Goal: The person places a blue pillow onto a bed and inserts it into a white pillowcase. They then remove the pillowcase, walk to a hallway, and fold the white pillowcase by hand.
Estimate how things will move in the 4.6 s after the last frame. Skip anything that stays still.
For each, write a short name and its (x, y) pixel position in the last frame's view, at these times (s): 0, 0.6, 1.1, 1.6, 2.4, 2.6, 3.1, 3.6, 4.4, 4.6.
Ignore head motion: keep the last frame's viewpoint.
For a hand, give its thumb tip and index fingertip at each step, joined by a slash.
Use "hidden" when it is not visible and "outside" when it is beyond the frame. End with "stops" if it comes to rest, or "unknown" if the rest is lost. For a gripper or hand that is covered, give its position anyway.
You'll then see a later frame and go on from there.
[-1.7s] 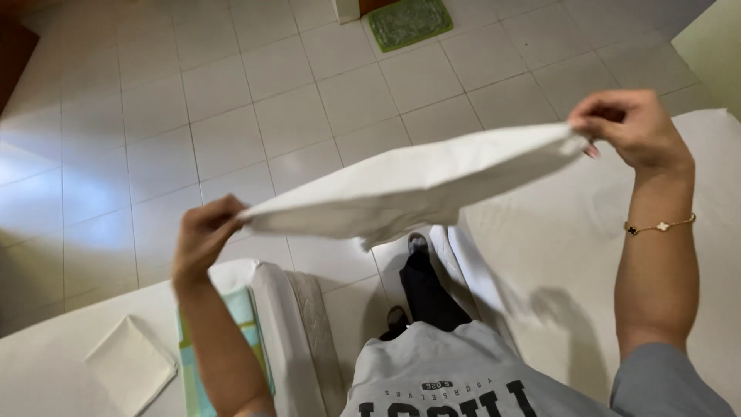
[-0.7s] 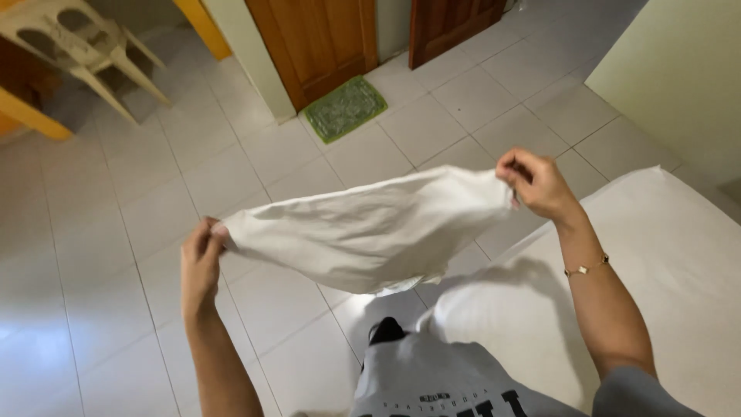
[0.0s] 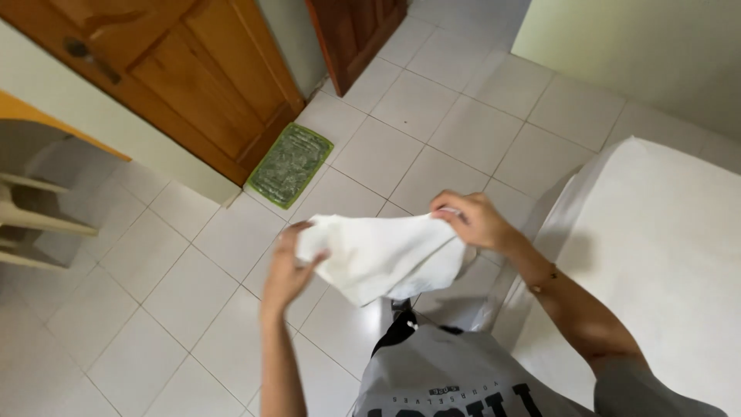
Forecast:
white pillowcase: (384, 253) (461, 154) (480, 98) (433, 28) outside outside outside outside outside outside
left hand: (326, 254)/(310, 227) (470, 116)/(476, 103) outside outside outside outside outside outside outside outside
right hand: (436, 215)/(434, 210) (468, 153)/(463, 134) (486, 160)/(485, 149) (542, 106)/(542, 104) outside outside outside outside outside outside

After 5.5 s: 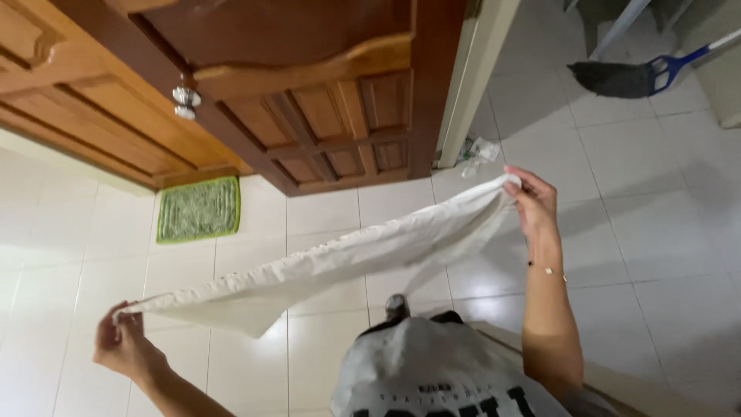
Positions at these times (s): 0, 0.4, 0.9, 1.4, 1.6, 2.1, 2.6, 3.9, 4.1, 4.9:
white pillowcase: (336, 257) (354, 253) (387, 241) (454, 238) (475, 254) (470, 249) (401, 229) (458, 238) (475, 233) (462, 218)
left hand: (124, 322)/(123, 306) (132, 311)/(141, 307) (299, 273)/(292, 250) (435, 252)/(433, 248) (421, 275)/(421, 268) (281, 255)/(285, 250) (141, 268)/(143, 266) (344, 254)/(340, 249) (342, 258)/(340, 252) (319, 233)/(322, 235)
right hand: (502, 187)/(506, 169) (521, 173)/(526, 165) (459, 203)/(459, 201) (465, 206)/(466, 206) (546, 198)/(547, 195) (721, 178)/(713, 190) (709, 177)/(701, 184) (603, 168)/(587, 171) (629, 169)/(608, 172) (642, 171)/(631, 163)

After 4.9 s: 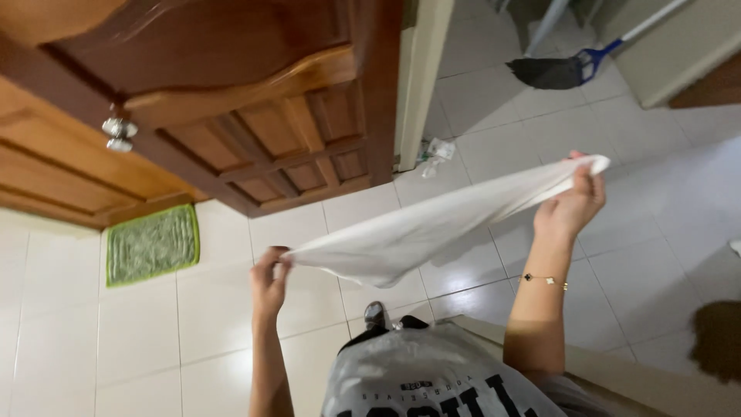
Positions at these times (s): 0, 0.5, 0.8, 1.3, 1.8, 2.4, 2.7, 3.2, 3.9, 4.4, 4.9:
white pillowcase: (428, 226) (404, 225) (337, 239) (416, 270) (463, 236) (543, 244) (584, 246) (578, 237) (619, 197) (661, 201) (641, 182)
left hand: (288, 259)/(291, 260) (314, 203)/(319, 201) (400, 216)/(401, 211) (412, 251)/(409, 259) (382, 241)/(393, 226) (371, 179)/(377, 170) (398, 145)/(400, 136) (414, 110)/(420, 109) (468, 78)/(468, 77) (512, 50)/(514, 43) (514, 23)/(514, 25)
right hand: (585, 163)/(575, 156) (561, 167)/(585, 146) (405, 232)/(406, 204) (421, 219)/(421, 211) (563, 197)/(563, 190) outside/(733, 269) outside outside outside outside outside

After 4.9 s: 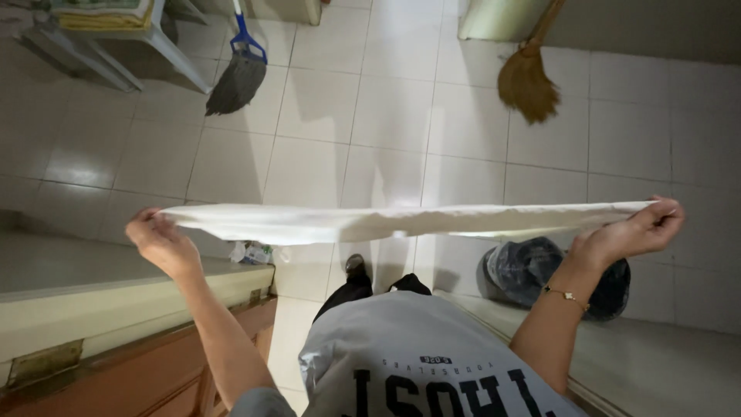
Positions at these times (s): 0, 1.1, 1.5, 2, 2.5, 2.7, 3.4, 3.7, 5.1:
white pillowcase: (399, 221) (430, 271) (441, 284) (439, 283) (428, 282) (412, 276) (260, 206) (226, 205) (243, 193)
left hand: (153, 219)/(155, 219) (400, 187)/(401, 179) (477, 234)/(478, 224) (475, 239)/(487, 221) (452, 228)/(458, 194) (421, 221)/(428, 187) (191, 128)/(148, 107) (133, 103)/(109, 100) (81, 70)/(71, 72)
right hand: (668, 203)/(650, 208) (500, 243)/(486, 233) (493, 237)/(498, 235) (483, 229)/(490, 226) (461, 221)/(473, 213) (435, 230)/(442, 218) (388, 227)/(384, 222) (366, 247)/(359, 238) (361, 243)/(367, 220)

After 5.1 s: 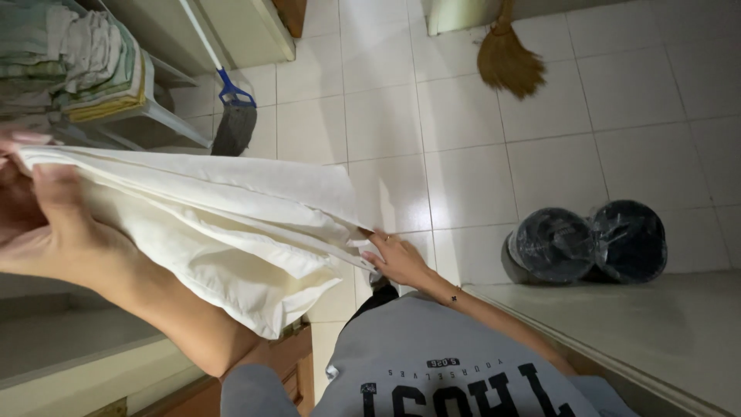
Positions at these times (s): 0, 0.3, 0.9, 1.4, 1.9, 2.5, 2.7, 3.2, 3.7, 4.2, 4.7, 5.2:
white pillowcase: (232, 229) (239, 222) (270, 201) (279, 203) (258, 204) (270, 204) (273, 205) (270, 208) (287, 212) (282, 209) (334, 200) (352, 207)
left hand: (48, 156)/(42, 160) (75, 139)/(28, 146) (130, 114)/(91, 125) (138, 120)/(103, 131) (130, 124)/(96, 139) (140, 129)/(99, 135) (146, 130)/(113, 138) (146, 131)/(109, 138) (173, 132)/(131, 128) (136, 162)/(115, 157) (161, 207)/(160, 197) (193, 201)/(194, 190)
right hand: (364, 253)/(366, 229) (368, 241)/(371, 219) (369, 251)/(379, 217) (376, 242)/(394, 205) (382, 234)/(382, 214) (387, 239)/(379, 221) (384, 240)/(381, 227) (390, 233)/(388, 225) (394, 236)/(384, 224) (423, 206)/(416, 197) (480, 171)/(485, 159) (512, 151)/(518, 146)

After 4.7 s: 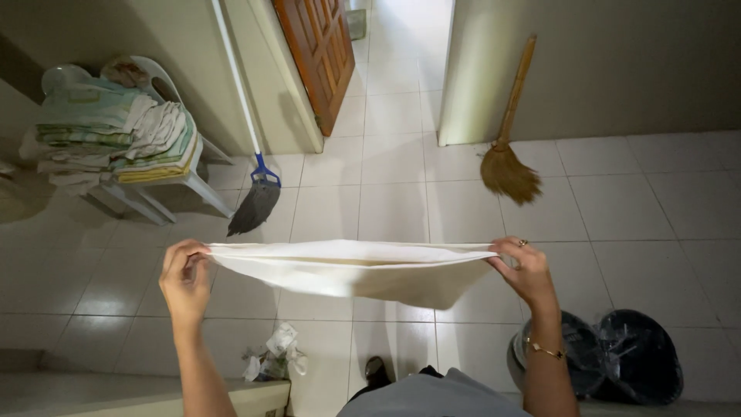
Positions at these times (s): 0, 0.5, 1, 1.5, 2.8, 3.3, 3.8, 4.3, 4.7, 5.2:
white pillowcase: (357, 269) (373, 276) (367, 272) (358, 278) (449, 287) (432, 292) (437, 309) (397, 285) (371, 301) (365, 336)
left hand: (203, 258)/(206, 249) (231, 256)/(235, 246) (230, 266)/(229, 257) (208, 258)/(206, 250) (444, 327)/(418, 289) (388, 300)/(381, 289) (386, 316)/(386, 306) (314, 310)/(314, 298) (285, 324)/(291, 318) (276, 363)/(273, 362)
right hand: (489, 257)/(493, 247) (516, 242)/(522, 237) (502, 248)/(507, 238) (487, 267)/(491, 255) (446, 284)/(449, 269) (469, 279)/(472, 267) (465, 279)/(467, 266) (480, 255)/(482, 245) (446, 273)/(449, 265) (410, 280)/(410, 272)

